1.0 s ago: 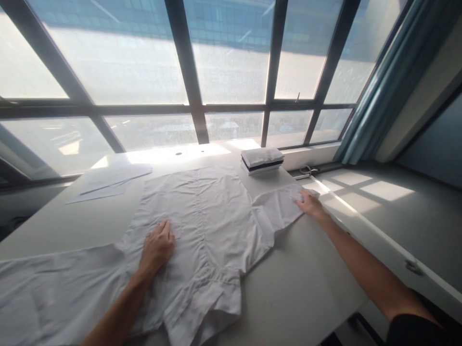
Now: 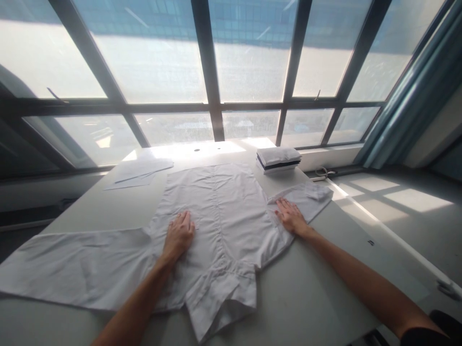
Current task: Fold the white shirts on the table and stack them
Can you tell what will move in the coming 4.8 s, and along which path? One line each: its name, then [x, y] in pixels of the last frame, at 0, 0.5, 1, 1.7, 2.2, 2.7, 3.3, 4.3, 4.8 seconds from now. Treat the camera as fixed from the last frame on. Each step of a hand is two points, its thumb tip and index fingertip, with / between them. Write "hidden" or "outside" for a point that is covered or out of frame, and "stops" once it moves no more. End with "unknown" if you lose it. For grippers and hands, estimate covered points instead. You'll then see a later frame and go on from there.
right hand: [277, 210]/[278, 201] [290, 200]/[291, 192] [269, 205]/[273, 194] [282, 195]/[287, 188] [217, 223]/[217, 209] [244, 209]/[247, 199] [248, 207]/[250, 198] [246, 243]/[243, 225] [259, 240]/[254, 225]

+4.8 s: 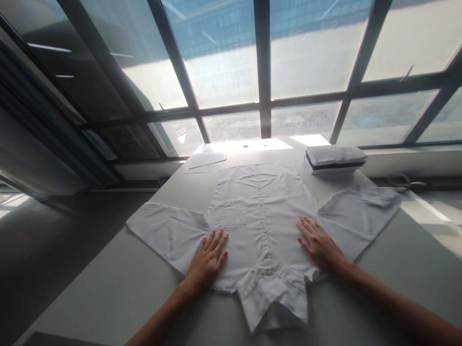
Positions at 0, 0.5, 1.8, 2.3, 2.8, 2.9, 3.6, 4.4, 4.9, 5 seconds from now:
left hand: [226, 252]/[228, 235] [239, 232]/[241, 217] [260, 197]/[259, 190] unknown
right hand: [299, 238]/[295, 223] [287, 225]/[282, 211] [262, 190]/[262, 182] [286, 171]/[288, 166] [265, 176]/[265, 171] [276, 169]/[277, 165] [265, 187]/[266, 180] [267, 188]/[268, 180] [271, 172]/[271, 167] [278, 169]/[279, 165]

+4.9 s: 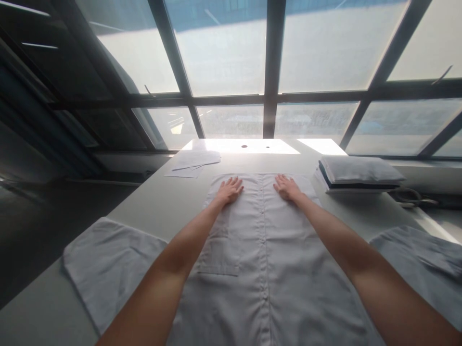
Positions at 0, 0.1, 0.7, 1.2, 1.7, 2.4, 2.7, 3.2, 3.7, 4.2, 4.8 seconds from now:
left hand: [242, 188]/[242, 181] [236, 184]/[234, 178] [238, 181]/[236, 174] [250, 205]/[249, 193] [240, 210]/[237, 197] [233, 228]/[230, 213] [259, 256]/[257, 231] [222, 263]/[221, 241] stops
right hand: [274, 185]/[274, 178] [283, 182]/[284, 175] [287, 180]/[288, 174] [273, 204]/[272, 193] [284, 210]/[284, 198] [297, 223]/[299, 209] [277, 243]/[279, 223] [300, 262]/[302, 238] [381, 250]/[366, 233] [416, 252]/[422, 242] [435, 257]/[429, 253]

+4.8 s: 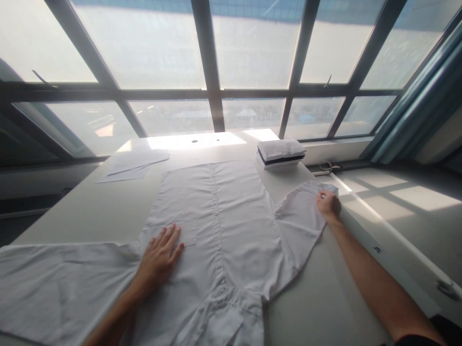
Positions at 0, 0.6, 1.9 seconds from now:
right hand: [320, 195]/[319, 194] [328, 187]/[327, 187] [325, 191]/[328, 187]

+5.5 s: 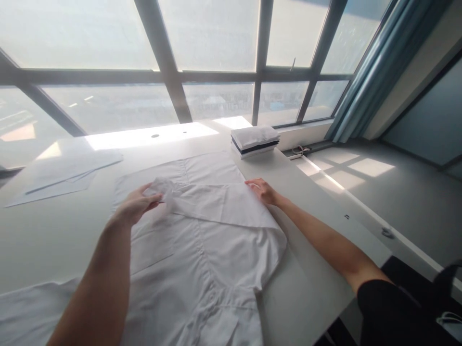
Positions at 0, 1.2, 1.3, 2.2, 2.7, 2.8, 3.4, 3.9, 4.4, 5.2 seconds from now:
left hand: [166, 196]/[157, 183] [146, 178]/[143, 170] [144, 182]/[134, 173] [196, 187]/[191, 170] [270, 250]/[275, 245] [268, 251]/[275, 246] [232, 235]/[232, 219] [232, 235]/[233, 218] stops
right hand: [251, 185]/[244, 184] [244, 187]/[246, 189] [239, 188]/[243, 192] [249, 193]/[244, 191] unknown

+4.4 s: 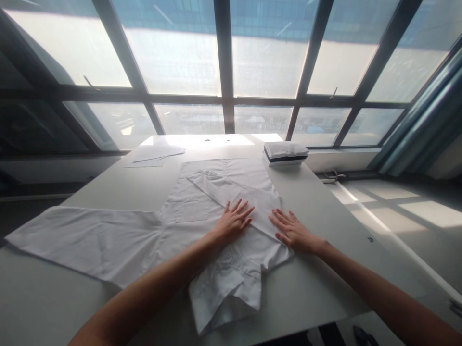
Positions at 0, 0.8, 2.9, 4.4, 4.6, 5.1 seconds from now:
left hand: [250, 219]/[255, 208] [252, 220]/[256, 209] [195, 169]/[190, 168] [268, 212]/[271, 201] [244, 194]/[242, 185] [200, 178]/[192, 173]
right hand: [276, 234]/[268, 217] [299, 248]/[279, 225] [274, 189]/[272, 194] [266, 202]/[267, 193] [268, 204]/[270, 193] [268, 205]/[267, 192]

